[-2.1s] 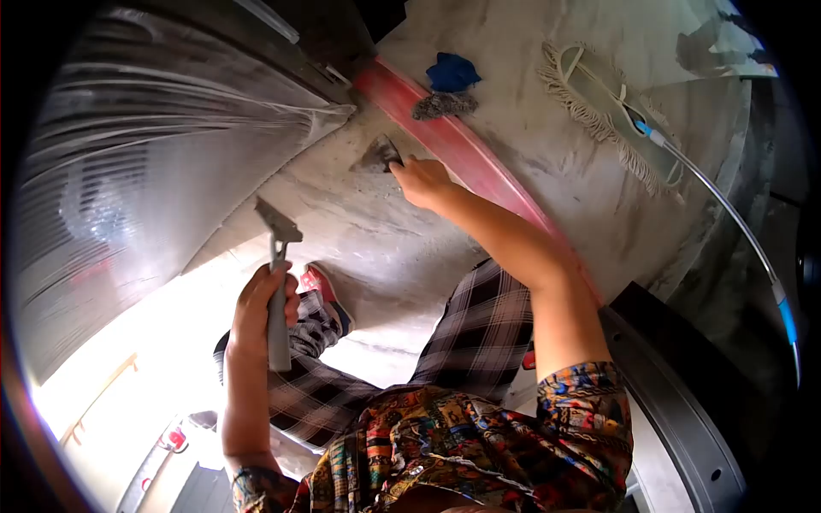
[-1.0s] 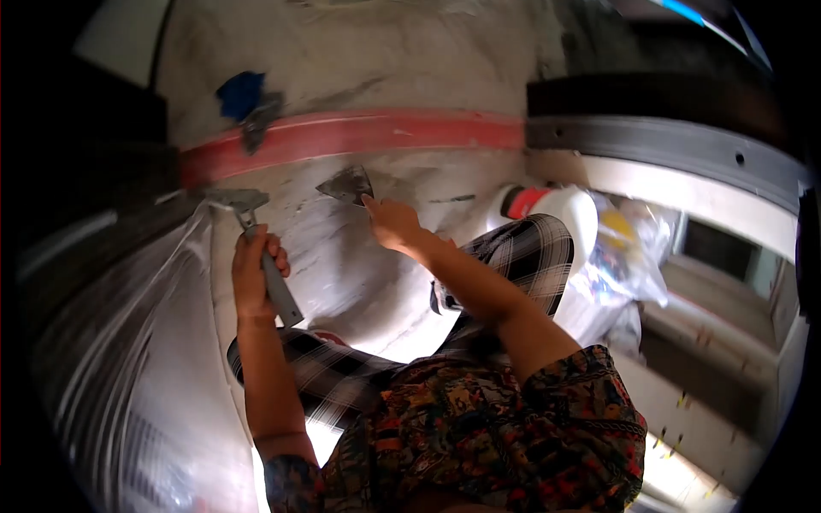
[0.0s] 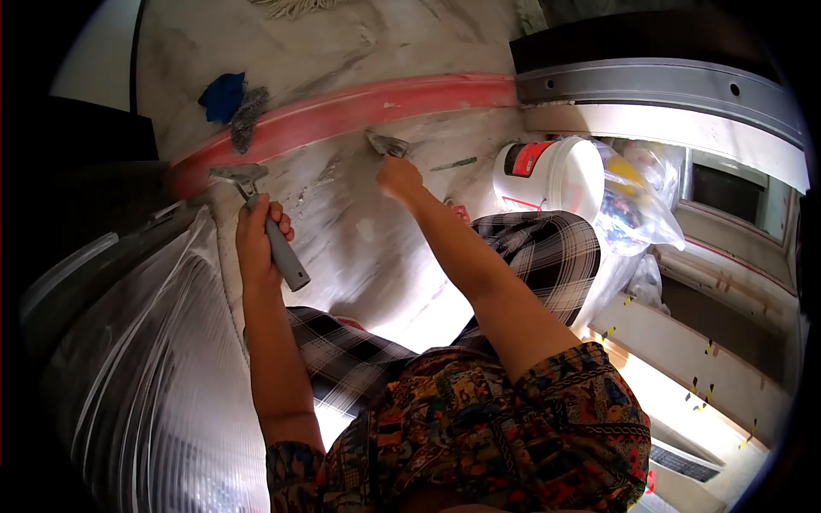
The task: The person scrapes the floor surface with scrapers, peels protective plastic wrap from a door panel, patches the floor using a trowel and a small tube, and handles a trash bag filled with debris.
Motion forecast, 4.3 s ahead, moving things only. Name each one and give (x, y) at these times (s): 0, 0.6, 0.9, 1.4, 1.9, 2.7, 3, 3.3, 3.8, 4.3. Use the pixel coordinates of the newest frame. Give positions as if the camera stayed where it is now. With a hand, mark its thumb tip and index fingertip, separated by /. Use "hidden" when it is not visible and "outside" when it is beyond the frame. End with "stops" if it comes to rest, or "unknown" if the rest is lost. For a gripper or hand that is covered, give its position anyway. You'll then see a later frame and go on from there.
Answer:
grey long-handled razor scraper: (260, 212) (258, 219) (258, 216) (256, 214) (237, 225) (221, 242) (221, 247) (232, 237) (283, 196) (302, 195)
putty knife with wooden handle: (389, 147) (373, 140) (370, 140) (366, 143) (339, 161) (295, 177) (280, 171) (325, 179) (342, 190) (396, 154)
left hand: (265, 197)/(268, 201) (263, 204)/(265, 208) (264, 200)/(268, 202) (261, 199)/(265, 202) (240, 208)/(246, 207) (225, 229)/(228, 233) (226, 231)/(228, 236) (234, 221)/(236, 227) (289, 180)/(287, 188) (310, 180)/(307, 187)
right hand: (388, 174)/(389, 169) (387, 162)/(378, 148) (381, 161)/(374, 150) (377, 166)/(371, 159) (350, 164)/(349, 162) (308, 196)/(312, 197) (285, 200)/(286, 201) (334, 201)/(328, 191) (336, 220)/(336, 225) (403, 183)/(397, 174)

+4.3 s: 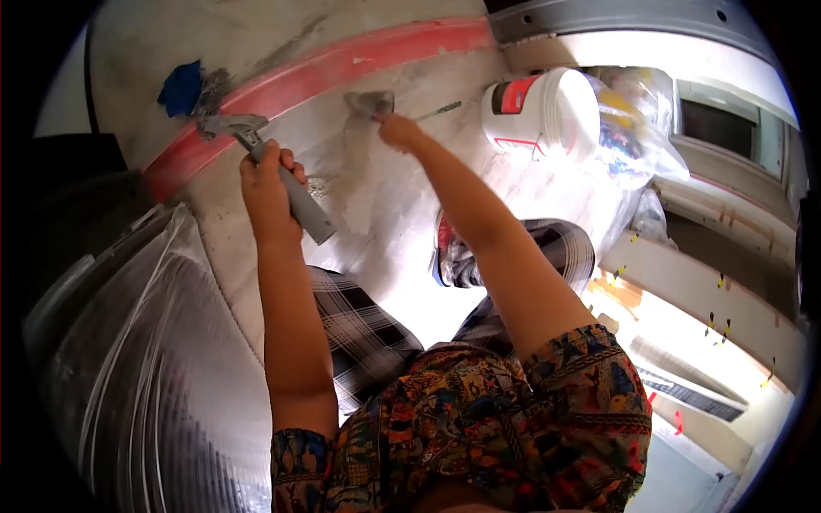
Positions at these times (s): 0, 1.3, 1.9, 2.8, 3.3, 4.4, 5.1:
grey long-handled razor scraper: (269, 162) (241, 173) (264, 406) outside outside (328, 447) (306, 431)
putty knife with wooden handle: (373, 108) (364, 136) (298, 178) (209, 210) (196, 213) (242, 212) (288, 198)
dark door covered in plastic film: (141, 359) (141, 359) (141, 359) (141, 359) (166, 425) (166, 414) (166, 414)
left hand: (276, 143)/(274, 152) (246, 153)/(246, 157) (272, 390)/(252, 380) outside outside (314, 442)/(313, 433) (290, 424)/(291, 419)
right hand: (386, 136)/(377, 128) (361, 169)/(361, 164) (315, 203)/(306, 187) (245, 194)/(226, 197) (225, 218)/(210, 214) (265, 216)/(260, 207) (312, 211)/(302, 197)

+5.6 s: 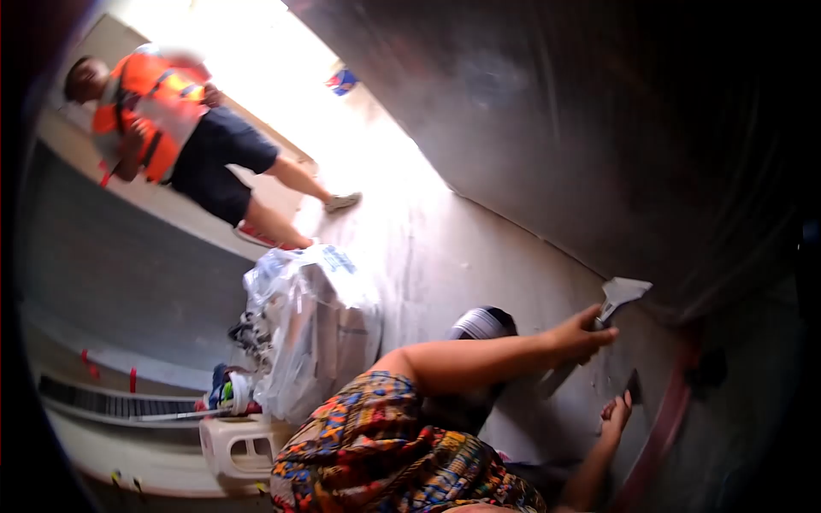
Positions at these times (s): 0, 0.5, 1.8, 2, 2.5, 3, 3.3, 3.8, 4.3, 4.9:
grey long-handled razor scraper: (600, 323) (594, 336) (620, 381) (622, 375) (623, 376) (625, 381) (623, 376) (615, 357) (623, 365) (618, 354)
putty knife with wooden handle: (632, 389) (632, 392) (674, 385) (677, 376) (662, 371) (690, 349) (690, 332) (703, 320) (702, 324) (683, 367)
left hand: (617, 333)/(611, 318) (614, 348)/(610, 326) (629, 385)/(625, 379) (627, 381)/(624, 377) (626, 383)/(623, 378) (627, 388)/(623, 381) (627, 383)/(621, 373) (618, 355)/(616, 356) (626, 365)/(622, 364) (620, 369)/(611, 354)
right hand: (617, 397)/(627, 389) (642, 398)/(640, 386) (670, 387)/(679, 378) (672, 376)/(678, 373) (656, 370)/(664, 363) (687, 352)/(687, 350) (688, 335)/(685, 339) (706, 325)/(709, 319) (703, 328)/(703, 330) (678, 368)/(683, 366)

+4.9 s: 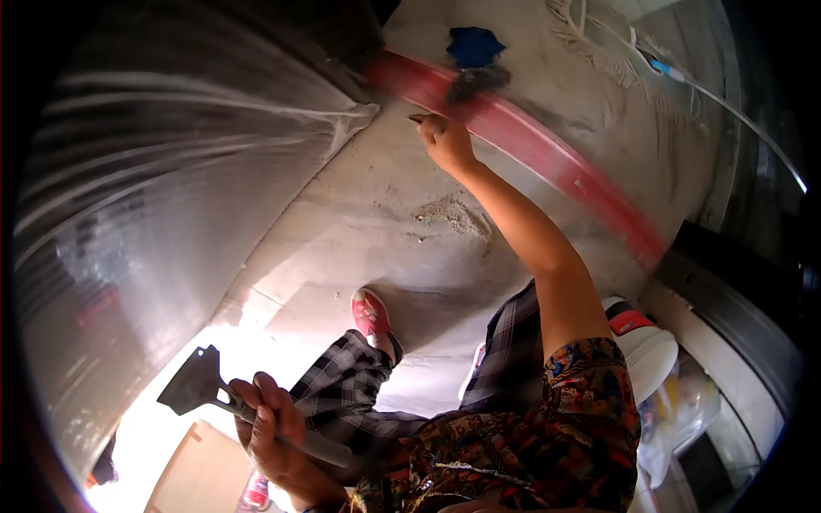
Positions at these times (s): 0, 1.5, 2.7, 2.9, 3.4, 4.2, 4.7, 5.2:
grey long-handled razor scraper: (244, 410) (255, 427) (321, 312) (385, 340) outside outside outside outside
putty knife with wooden handle: (423, 121) (484, 182) (456, 249) (454, 258) outside outside outside outside
left hand: (264, 410)/(253, 403) (291, 429)/(270, 420) (370, 321)/(342, 314) (418, 329)/(412, 320) outside outside outside outside
right hand: (420, 132)/(423, 120) (487, 193)/(482, 178) (459, 273)/(467, 244) (447, 294)/(464, 265) outside unknown

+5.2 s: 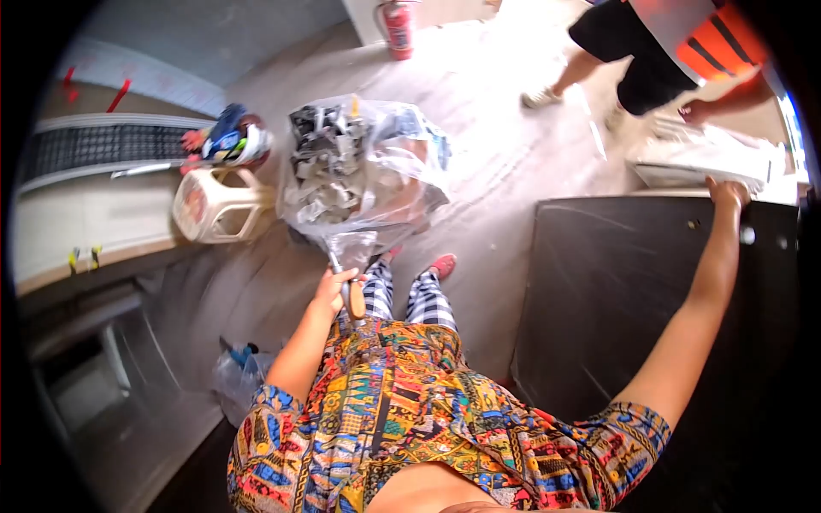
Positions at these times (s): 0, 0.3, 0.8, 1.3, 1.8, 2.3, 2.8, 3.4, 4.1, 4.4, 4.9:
grey long-handled razor scraper: (340, 274) (343, 274) (340, 258) (340, 249) (367, 244) (377, 232) (376, 236) (395, 242) (452, 263) (470, 284) (496, 329)
putty knife with wooden handle: (353, 269) (357, 269) (357, 262) (353, 256) (360, 252) (374, 239) (386, 239) (402, 250) (453, 277) (471, 294) (507, 342)
dark door covered in plastic film: (654, 314) (645, 305) (676, 365) (659, 338) (613, 251) (580, 286) (537, 421) (494, 463) (439, 469) (371, 490) (371, 490)
left hand: (357, 272)/(352, 262) (359, 272)/(357, 264) (357, 267)/(355, 258) (356, 257)/(356, 254) (361, 241)/(364, 244) (382, 229)/(382, 230) (387, 240)/(388, 238) (403, 254)/(404, 247) (455, 284)/(450, 259) (469, 298)/(475, 289) (503, 345)/(509, 340)
right hand: (709, 180)/(732, 182) (697, 172)/(722, 179) (669, 184)/(686, 198) (596, 185)/(614, 186) (527, 186)/(544, 181) (543, 271)/(562, 266) (449, 367)/(454, 362) (406, 390)/(414, 390) (309, 424)/(308, 426) (298, 400)/(296, 401) (369, 393)/(366, 391)

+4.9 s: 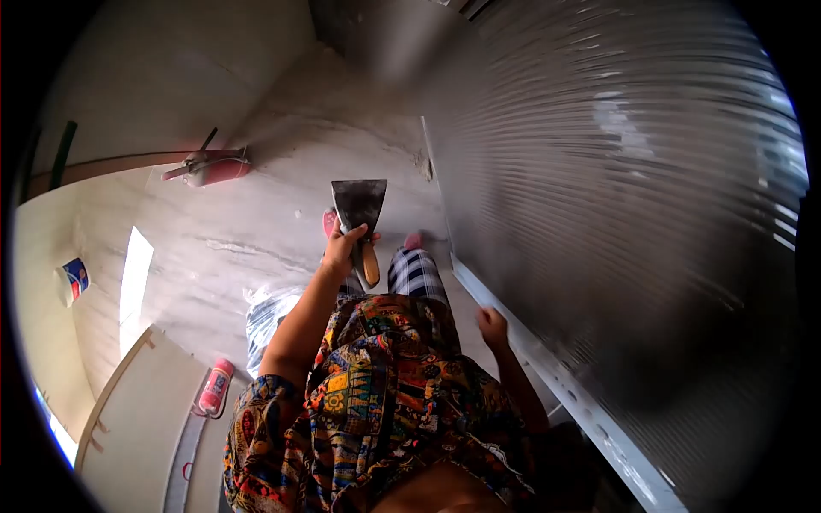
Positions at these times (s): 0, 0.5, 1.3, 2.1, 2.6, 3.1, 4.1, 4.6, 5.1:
grey long-handled razor scraper: (351, 250) (371, 222) (349, 194) (362, 195) (370, 201) (375, 207) (364, 222) (379, 244) (343, 265)
putty knife with wooden handle: (361, 221) (410, 172) (420, 85) (399, 97) (418, 127) (385, 141) (405, 179) (382, 223) (323, 242)
left hand: (365, 228)/(358, 216) (381, 203)/(379, 203) (359, 188)/(359, 189) (371, 188)/(372, 189) (379, 193)/(379, 195) (384, 199)/(383, 200) (373, 215)/(372, 214) (389, 239)/(389, 233) (359, 266)/(355, 255)
right hand: (479, 314)/(478, 315) (408, 205)/(414, 180) (415, 94)/(414, 94) (406, 109)/(404, 102) (424, 142)/(423, 133) (399, 159)/(393, 149) (419, 186)/(413, 185) (395, 243)/(400, 236) (498, 340)/(497, 339)

